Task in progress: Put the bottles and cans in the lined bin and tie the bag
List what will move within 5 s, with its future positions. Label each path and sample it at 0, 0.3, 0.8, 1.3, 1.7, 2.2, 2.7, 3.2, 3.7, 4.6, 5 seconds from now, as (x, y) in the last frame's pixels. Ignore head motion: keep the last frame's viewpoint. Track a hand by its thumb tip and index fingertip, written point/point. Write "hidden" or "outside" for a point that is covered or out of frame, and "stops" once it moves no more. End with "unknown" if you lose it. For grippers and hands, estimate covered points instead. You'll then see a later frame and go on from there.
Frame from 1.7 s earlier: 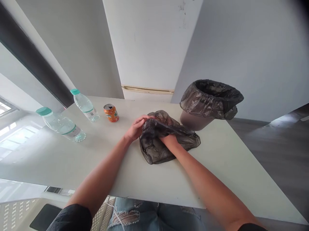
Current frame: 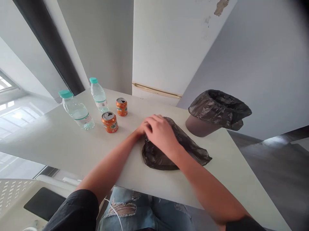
loose black plastic bag: (177, 145) (165, 144) (166, 152) (173, 159) (166, 152) (163, 147) (158, 140) (161, 140) (157, 142) (160, 137) (169, 137)
left hand: (158, 118)/(158, 127) (162, 125)/(163, 123) (160, 125)/(161, 123) (159, 137)/(159, 137) (149, 113)/(149, 114) (139, 115)/(143, 111) (151, 124)/(150, 116) (160, 122)/(162, 115) (166, 137)/(167, 125) (146, 121)/(152, 123) (159, 135)/(161, 128)
right hand: (145, 126)/(145, 125) (173, 158)/(175, 161) (183, 138)/(174, 137) (184, 136)/(183, 138) (186, 134)/(180, 131) (180, 136)/(178, 127) (180, 134)/(176, 125) (183, 130)/(179, 125) (174, 135)/(173, 127) (182, 147)/(180, 149) (187, 135)/(187, 139)

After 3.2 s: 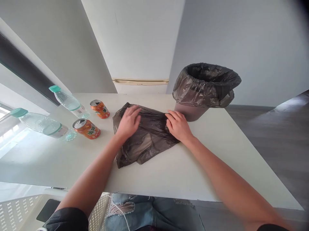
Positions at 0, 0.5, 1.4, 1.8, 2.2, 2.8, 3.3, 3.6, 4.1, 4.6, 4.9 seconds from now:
loose black plastic bag: (146, 135) (144, 138) (145, 132) (152, 131) (154, 129) (151, 124) (151, 123) (151, 124) (152, 124) (150, 124) (149, 124)
left hand: (140, 117)/(143, 109) (152, 131)/(152, 118) (128, 119)/(137, 119) (138, 132)/(142, 124) (140, 144)/(146, 140) (127, 115)/(128, 116) (122, 114)/(120, 120) (119, 113)/(120, 107) (147, 125)/(148, 116) (134, 120)/(134, 114) (129, 114)/(131, 108)
right hand: (167, 120)/(164, 115) (161, 127)/(160, 118) (167, 139)/(166, 141) (171, 125)/(173, 128) (173, 125)/(174, 127) (170, 133)/(168, 128) (174, 124)/(175, 120) (177, 126)/(172, 118) (159, 133)/(158, 121) (164, 131)/(163, 120) (167, 125)/(165, 116)

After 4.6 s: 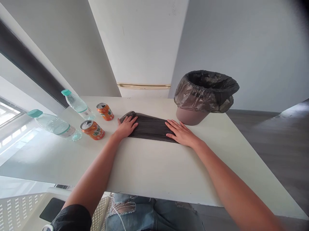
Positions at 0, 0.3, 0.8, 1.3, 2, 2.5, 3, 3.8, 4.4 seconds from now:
left hand: (136, 122)/(137, 117) (132, 117)/(134, 111) (129, 119)/(131, 119) (126, 121)/(128, 122) (153, 128)/(152, 117) (147, 129)/(149, 120) (137, 124)/(135, 116) (136, 122)/(134, 115) (134, 122)/(132, 116)
right hand: (166, 134)/(165, 123) (168, 128)/(167, 119) (171, 129)/(167, 127) (173, 127)/(168, 126) (172, 125)/(165, 120) (162, 131)/(161, 122) (168, 130)/(168, 121) (178, 124)/(176, 127) (186, 125)/(192, 128)

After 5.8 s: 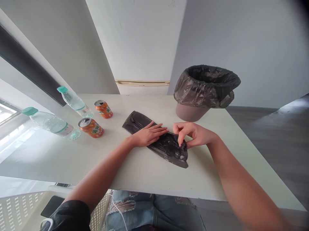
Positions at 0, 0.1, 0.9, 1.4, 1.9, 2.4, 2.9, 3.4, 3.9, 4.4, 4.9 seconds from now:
loose black plastic bag: (158, 141) (158, 141) (157, 137) (157, 135) (152, 129) (151, 130) (151, 129) (151, 125) (153, 123) (157, 126) (157, 128)
left hand: (159, 137)/(168, 129) (159, 135)/(166, 126) (149, 128)/(156, 132) (152, 121)/(152, 125) (142, 117)/(141, 120) (155, 128)/(155, 118) (154, 129)/(154, 118) (156, 139)/(153, 134) (153, 132)/(154, 132) (155, 130)/(152, 130) (150, 121)/(149, 119)
right hand: (184, 150)/(180, 146) (185, 153)/(183, 150) (163, 126)/(164, 130) (169, 117)/(160, 119) (161, 126)/(158, 122) (162, 132)/(152, 127) (154, 142)/(150, 127) (159, 140)/(154, 130) (162, 132)/(158, 133) (162, 129)/(161, 128) (164, 122)/(164, 119)

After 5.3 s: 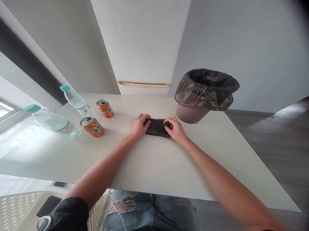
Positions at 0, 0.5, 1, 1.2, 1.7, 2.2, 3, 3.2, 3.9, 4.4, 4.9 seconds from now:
left hand: (149, 121)/(151, 120) (161, 133)/(162, 121) (160, 133)/(161, 122) (161, 133)/(160, 122) (160, 133)/(159, 122) (160, 134)/(159, 122) (158, 128)/(157, 119) (151, 123)/(151, 118) (149, 123)/(148, 125) (142, 128)/(153, 123) (156, 127)/(153, 126)
right hand: (166, 126)/(164, 124) (165, 125)/(164, 123) (159, 128)/(158, 120) (161, 128)/(160, 120) (161, 129)/(160, 121) unknown

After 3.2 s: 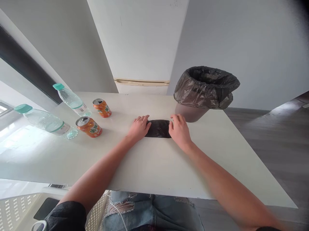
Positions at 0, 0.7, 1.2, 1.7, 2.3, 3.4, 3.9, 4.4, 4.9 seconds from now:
left hand: (150, 123)/(149, 117) (148, 123)/(147, 125) (140, 127)/(151, 122) (154, 126)/(152, 126) (151, 123)/(151, 117) (161, 135)/(160, 121) stops
right hand: (171, 122)/(169, 119) (155, 147)/(157, 137) (161, 130)/(158, 131) (163, 124)/(163, 125) (164, 123)/(166, 121) (161, 126)/(155, 119) (159, 128)/(158, 119) (159, 129)/(156, 120) unknown

